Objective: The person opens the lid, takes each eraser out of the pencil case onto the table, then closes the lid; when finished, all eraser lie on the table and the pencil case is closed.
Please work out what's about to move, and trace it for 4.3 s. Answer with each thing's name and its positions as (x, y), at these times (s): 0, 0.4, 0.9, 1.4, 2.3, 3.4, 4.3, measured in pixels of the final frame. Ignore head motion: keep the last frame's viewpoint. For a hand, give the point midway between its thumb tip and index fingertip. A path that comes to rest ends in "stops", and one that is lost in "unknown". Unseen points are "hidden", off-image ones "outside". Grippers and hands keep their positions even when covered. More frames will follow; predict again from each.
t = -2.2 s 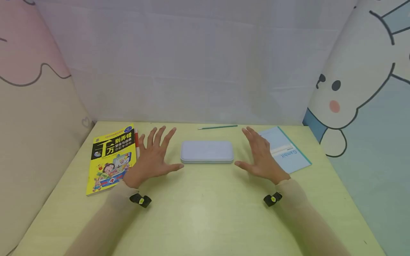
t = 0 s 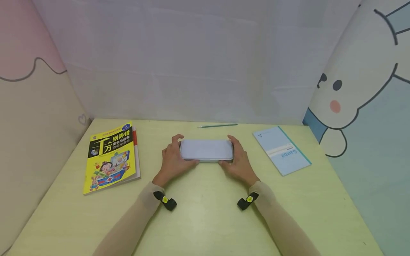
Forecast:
pale blue pencil case: (206, 151) (206, 150) (207, 150) (206, 150) (207, 150) (207, 143) (207, 144)
right hand: (223, 149) (221, 149) (218, 149) (220, 148) (226, 134) (232, 123) (229, 129)

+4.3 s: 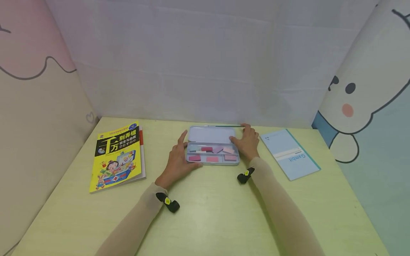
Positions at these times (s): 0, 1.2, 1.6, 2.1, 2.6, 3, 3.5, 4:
pale pink eraser: (229, 150) (229, 150) (229, 150) (227, 150) (227, 149) (230, 146) (241, 143) (242, 145)
right hand: (235, 131) (233, 147) (229, 148) (229, 149) (230, 150) (234, 145) (244, 142) (244, 144)

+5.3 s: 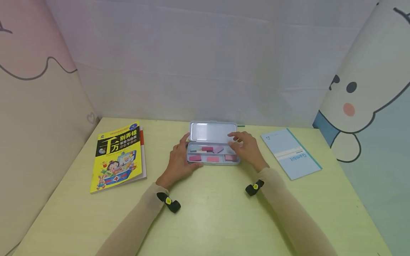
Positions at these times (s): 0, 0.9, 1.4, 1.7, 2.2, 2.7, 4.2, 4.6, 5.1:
dark pink eraser: (208, 149) (208, 149) (207, 146) (208, 144) (215, 140) (230, 139) (255, 145) stops
right hand: (228, 139) (206, 148) (207, 147) (209, 144) (217, 139) (232, 138) (258, 142) (258, 141) (245, 138)

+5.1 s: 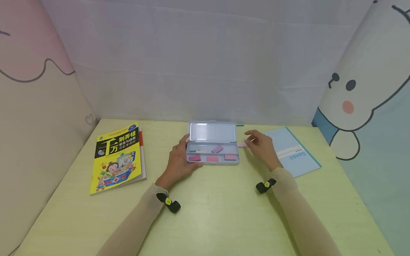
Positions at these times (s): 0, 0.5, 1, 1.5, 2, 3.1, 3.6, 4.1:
purple eraser: (217, 149) (217, 149) (217, 149) (217, 149) (218, 148) (242, 146) (243, 150) (243, 151)
right hand: (245, 137) (227, 143) (219, 148) (219, 148) (220, 147) (245, 145) (246, 150) (247, 150)

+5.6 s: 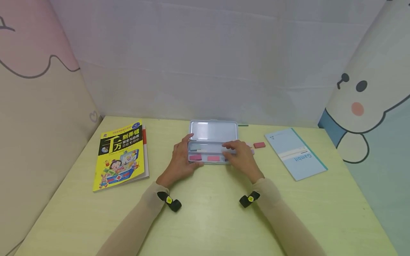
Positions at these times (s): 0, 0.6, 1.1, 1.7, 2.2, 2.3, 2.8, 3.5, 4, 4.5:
white eraser: (204, 149) (204, 149) (204, 149) (202, 149) (202, 149) (202, 149) (207, 147) (230, 148) (246, 149) (259, 149)
right hand: (222, 150) (209, 152) (203, 152) (203, 151) (203, 150) (203, 149) (211, 146) (234, 146) (250, 146) (263, 147)

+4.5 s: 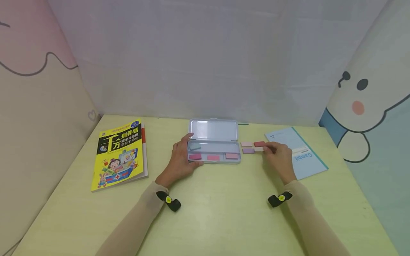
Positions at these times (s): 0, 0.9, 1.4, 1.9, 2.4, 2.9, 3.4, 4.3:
right hand: (263, 146) (263, 146) (264, 147) (256, 146) (244, 153) (238, 158) stops

